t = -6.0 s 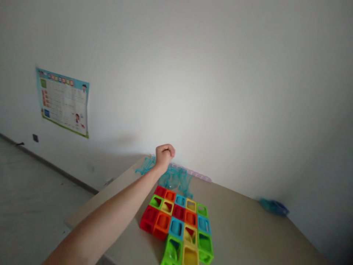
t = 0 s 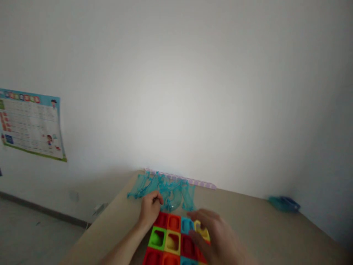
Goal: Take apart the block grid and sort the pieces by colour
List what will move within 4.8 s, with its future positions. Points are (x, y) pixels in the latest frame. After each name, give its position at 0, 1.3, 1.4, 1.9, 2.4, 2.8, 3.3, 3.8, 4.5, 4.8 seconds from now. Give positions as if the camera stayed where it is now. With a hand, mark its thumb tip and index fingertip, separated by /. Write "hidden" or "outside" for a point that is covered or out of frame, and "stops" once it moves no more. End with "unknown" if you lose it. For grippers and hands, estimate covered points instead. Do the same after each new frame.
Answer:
orange block: (174, 222) (174, 222) (174, 222) (174, 222) (174, 222) (174, 222) (173, 221) (172, 202) (179, 216) (181, 218)
blue block: (187, 225) (187, 225) (187, 225) (187, 225) (187, 225) (187, 225) (187, 225) (187, 225) (187, 228) (176, 234)
yellow block: (201, 229) (201, 229) (201, 229) (201, 229) (201, 229) hidden hidden hidden (201, 232) (191, 232)
green block: (216, 235) (216, 235) (216, 235) (216, 235) (216, 235) (216, 235) (216, 235) (215, 235) (214, 235) (203, 241)
left hand: (157, 202)/(161, 205) (163, 200)/(168, 189) (152, 193)/(155, 172) unknown
right hand: (192, 234)/(186, 219) (240, 215)/(235, 201) unknown

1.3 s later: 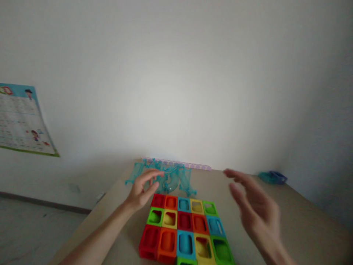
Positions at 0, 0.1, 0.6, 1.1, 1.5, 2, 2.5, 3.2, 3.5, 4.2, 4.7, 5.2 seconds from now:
orange block: (172, 202) (172, 202) (172, 202) (172, 202) (172, 202) (170, 200) (168, 184) (175, 195) (178, 197) (180, 207) (179, 207) (171, 196)
orange block: (200, 224) (200, 224) (200, 224) (200, 224) (200, 224) (200, 224) (200, 224) (200, 224) (200, 224) (200, 224) (199, 227) (200, 199)
blue block: (184, 204) (184, 204) (184, 204) (184, 204) (184, 204) (184, 204) (184, 204) (184, 205) (173, 211) (164, 205) (164, 205) hidden
yellow block: (197, 206) (197, 206) (197, 206) (197, 206) hidden hidden hidden (197, 206) (188, 208) stops
green block: (210, 208) (210, 208) (210, 208) (210, 208) (210, 208) (210, 208) (209, 208) (208, 208) (198, 214) (208, 210) (206, 212) (205, 214)
left hand: (158, 182)/(163, 172) (144, 176)/(146, 155) unknown

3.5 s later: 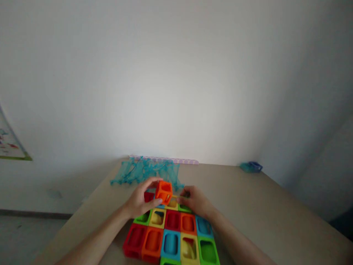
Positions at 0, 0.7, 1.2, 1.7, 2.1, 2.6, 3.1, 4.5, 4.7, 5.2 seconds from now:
orange block: (164, 193) (166, 202) (165, 202) (157, 193) (157, 196) (157, 198) (150, 194) (154, 200) (154, 198) (147, 189)
orange block: (188, 223) (188, 223) (183, 219) (183, 192) (172, 196) (173, 197) (165, 189) (168, 195) (167, 194) (162, 185)
orange block: (153, 244) (153, 244) (153, 244) (153, 244) (153, 244) (153, 244) (153, 244) (143, 242) (144, 245) (161, 210)
green block: (185, 207) (193, 202) (191, 203) (187, 205) stops
left hand: (161, 201)/(163, 182) (163, 212)/(165, 191) (162, 215)/(164, 190) (156, 199)/(160, 179) (161, 207)/(161, 186) (162, 212)/(166, 186) (161, 199)/(160, 186) (166, 203)/(164, 189) (166, 202)/(163, 189) (159, 190)/(160, 185)
right hand: (178, 199)/(181, 201) (194, 198)/(188, 196) (183, 222)/(187, 218) (186, 194)/(191, 198) (174, 203)/(175, 201) (176, 205)/(183, 208) (159, 227)/(163, 216) (147, 251)/(150, 253) (147, 251)/(152, 251) (172, 209)/(177, 210)

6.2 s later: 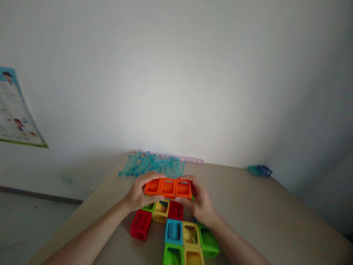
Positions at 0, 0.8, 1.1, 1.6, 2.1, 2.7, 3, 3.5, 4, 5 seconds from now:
orange block: (153, 187) (154, 185) (155, 185) (157, 185) (167, 176) (222, 190) (222, 191) (228, 199) stops
orange block: (168, 188) (168, 190) (169, 190) (172, 190) (180, 181) (233, 191) (235, 193) (239, 197) (244, 203) (244, 203)
orange block: (184, 189) (183, 196) (184, 195) (186, 194) (194, 185) (234, 194) (250, 197) (261, 208) (258, 206) (258, 206)
red block: (141, 225) (141, 225) (141, 225) (141, 225) (141, 225) (141, 225) (141, 225) (141, 227) (147, 229) (146, 228)
left hand: (162, 196)/(164, 178) (160, 186)/(162, 179) (161, 186)/(163, 179) (162, 199)/(163, 178) (152, 183)/(156, 170) (143, 172)/(145, 171) (144, 174)/(147, 175) (153, 184)/(157, 182) (162, 190)/(168, 188) (158, 183)/(158, 189)
right hand: (177, 199)/(181, 180) (178, 204)/(179, 188) (178, 201)/(176, 183) (178, 201)/(178, 184) (186, 191)/(187, 177) (228, 197)/(224, 179) (219, 192)/(220, 185) (224, 198)/(223, 188) (200, 218)/(193, 198) (158, 215)/(155, 215)

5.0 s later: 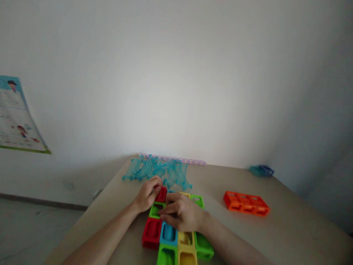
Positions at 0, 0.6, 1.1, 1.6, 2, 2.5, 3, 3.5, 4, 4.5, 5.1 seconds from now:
red block: (161, 195) (161, 197) (160, 184) (163, 184) (157, 181) (159, 186) (159, 185) (157, 183) (155, 181) (157, 184) (157, 190)
red block: (152, 232) (148, 231) (171, 198) (177, 188) (172, 185) (174, 189) (172, 188) (171, 184) (168, 183) (171, 185) (172, 191)
red block: hidden (186, 213) (186, 213) (186, 213) (186, 213) (184, 214) (184, 213) (183, 212) (183, 211) (185, 187) (186, 193)
blue block: (171, 194) (171, 194) (171, 194) (171, 194) (168, 196) (165, 198) (162, 200) (161, 201) (159, 196) stops
yellow block: (185, 195) (185, 195) (185, 195) (185, 195) (185, 195) (180, 196) (176, 196) (173, 197) (170, 196) stops
left hand: (162, 186)/(162, 192) (160, 185)/(165, 192) (157, 177)/(157, 182) (166, 194)/(162, 184) (163, 190)/(155, 177) (167, 190)/(161, 175) (166, 188)/(161, 175) (166, 186)/(159, 175) (164, 184)/(156, 174) (164, 191)/(157, 175) (164, 198)/(163, 179)
right hand: (163, 218)/(160, 218) (144, 246)/(152, 236) (179, 194)/(178, 204) (185, 188)/(179, 188) (183, 193)/(181, 194) (182, 199)/(185, 207) (175, 205)/(170, 204) (183, 220)/(189, 214) (178, 217)/(188, 210) (184, 192)/(194, 195) (180, 202)/(183, 180)

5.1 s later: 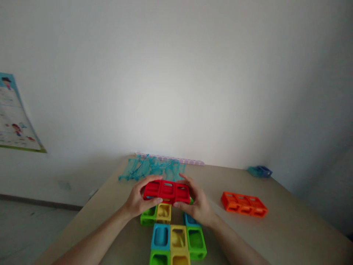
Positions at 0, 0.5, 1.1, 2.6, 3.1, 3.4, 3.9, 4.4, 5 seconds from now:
red block: (153, 191) (153, 193) (156, 193) (237, 233) (245, 236) (244, 232) stops
red block: (168, 191) (168, 193) (170, 195) hidden hidden hidden (263, 234) stops
red block: (183, 194) (183, 195) (185, 196) (280, 238) (291, 242) (283, 237) stops
blue block: (154, 197) (154, 197) (154, 197) (154, 197) (154, 197) (154, 197) (154, 196) (155, 198) (158, 203)
green block: (148, 216) (148, 216) (148, 216) (148, 216) (148, 216) (148, 216) (148, 214) (149, 216) (157, 219)
left hand: (160, 199)/(159, 179) (161, 202)/(162, 186) (162, 204)/(162, 182) (148, 182)/(150, 173) (150, 183)/(152, 173) (151, 183)/(153, 174) (155, 191)/(161, 188) (156, 189)/(156, 196) (163, 191)/(161, 201)
right hand: (176, 203)/(180, 180) (176, 205)/(176, 188) (176, 205)/(176, 189) (232, 217)/(231, 196) (239, 219)/(235, 200) (238, 214)/(235, 194) (166, 201)/(165, 192) (166, 195)/(166, 198) (163, 196)/(165, 200)

